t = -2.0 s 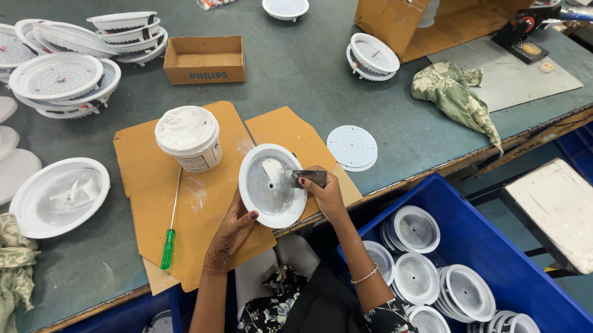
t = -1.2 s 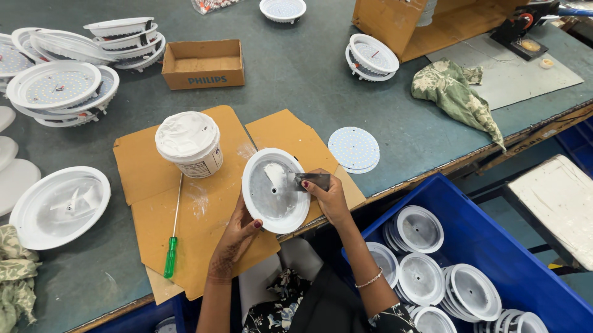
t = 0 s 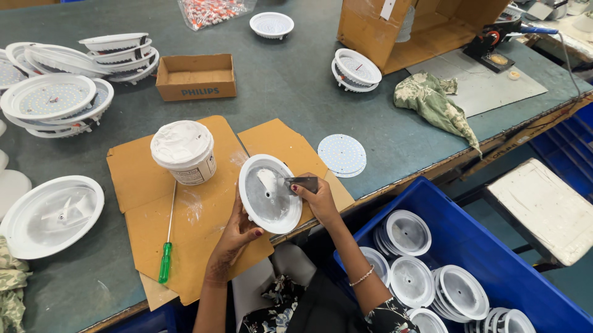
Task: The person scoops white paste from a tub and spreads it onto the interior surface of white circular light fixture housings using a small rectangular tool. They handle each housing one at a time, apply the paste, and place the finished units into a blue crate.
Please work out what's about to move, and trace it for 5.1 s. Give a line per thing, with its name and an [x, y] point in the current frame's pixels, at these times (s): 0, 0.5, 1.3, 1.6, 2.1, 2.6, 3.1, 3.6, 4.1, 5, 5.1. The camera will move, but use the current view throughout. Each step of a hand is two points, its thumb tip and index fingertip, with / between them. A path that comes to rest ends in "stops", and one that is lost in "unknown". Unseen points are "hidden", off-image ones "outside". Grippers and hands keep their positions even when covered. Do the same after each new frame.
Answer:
white circular light housing: [270, 194] [266, 190] [252, 204] [252, 203] [260, 209] [259, 207] [249, 202] [246, 196] [250, 199] [259, 210] [257, 211]
small rectangular metal scraper: [300, 185] [300, 184] [279, 188] [279, 195] [278, 193] [272, 177] [254, 192] [250, 222] [267, 203] [272, 204] [268, 217]
left hand: [261, 231]/[242, 181] [248, 212]/[250, 196] [231, 186]/[231, 172] [233, 184]/[231, 170] [248, 200]/[243, 180] [247, 192]/[246, 174] [234, 175]/[236, 164] [222, 172]/[227, 165] [230, 173]/[231, 165] [241, 197]/[239, 182] [237, 198]/[235, 183]
right hand: [294, 188]/[294, 185] [296, 188]/[295, 182] [274, 189]/[276, 184] [275, 194]/[281, 186] [272, 193]/[269, 189] [262, 183]/[260, 175] [248, 196]/[243, 185] [260, 235]/[242, 227] [276, 208]/[265, 197] [273, 207]/[269, 196] [269, 221]/[262, 209]

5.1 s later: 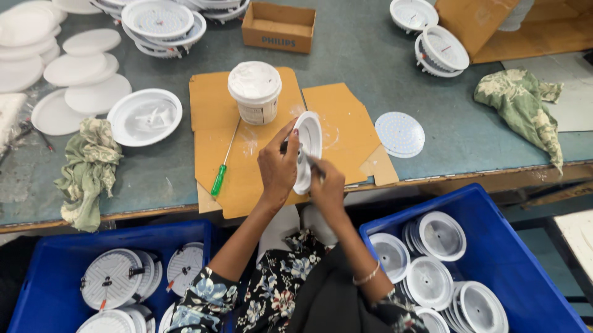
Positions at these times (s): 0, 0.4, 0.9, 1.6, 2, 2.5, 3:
white circular light housing: [307, 153] [304, 152] [304, 152] [296, 153] [297, 154] [296, 154] [300, 174]
small rectangular metal scraper: [314, 164] [319, 140] [320, 159] [332, 151] [333, 151] [331, 150] [342, 159]
left hand: [295, 132]/[296, 120] [292, 132]/[291, 122] [290, 131]/[291, 121] [264, 141]/[275, 134] [263, 144]/[273, 135] [261, 145]/[262, 135] [335, 97]/[327, 100]
right hand: [314, 168]/[311, 155] [317, 144]/[312, 133] [319, 161]/[313, 149] [327, 153]/[325, 145] [328, 153]/[326, 146] stops

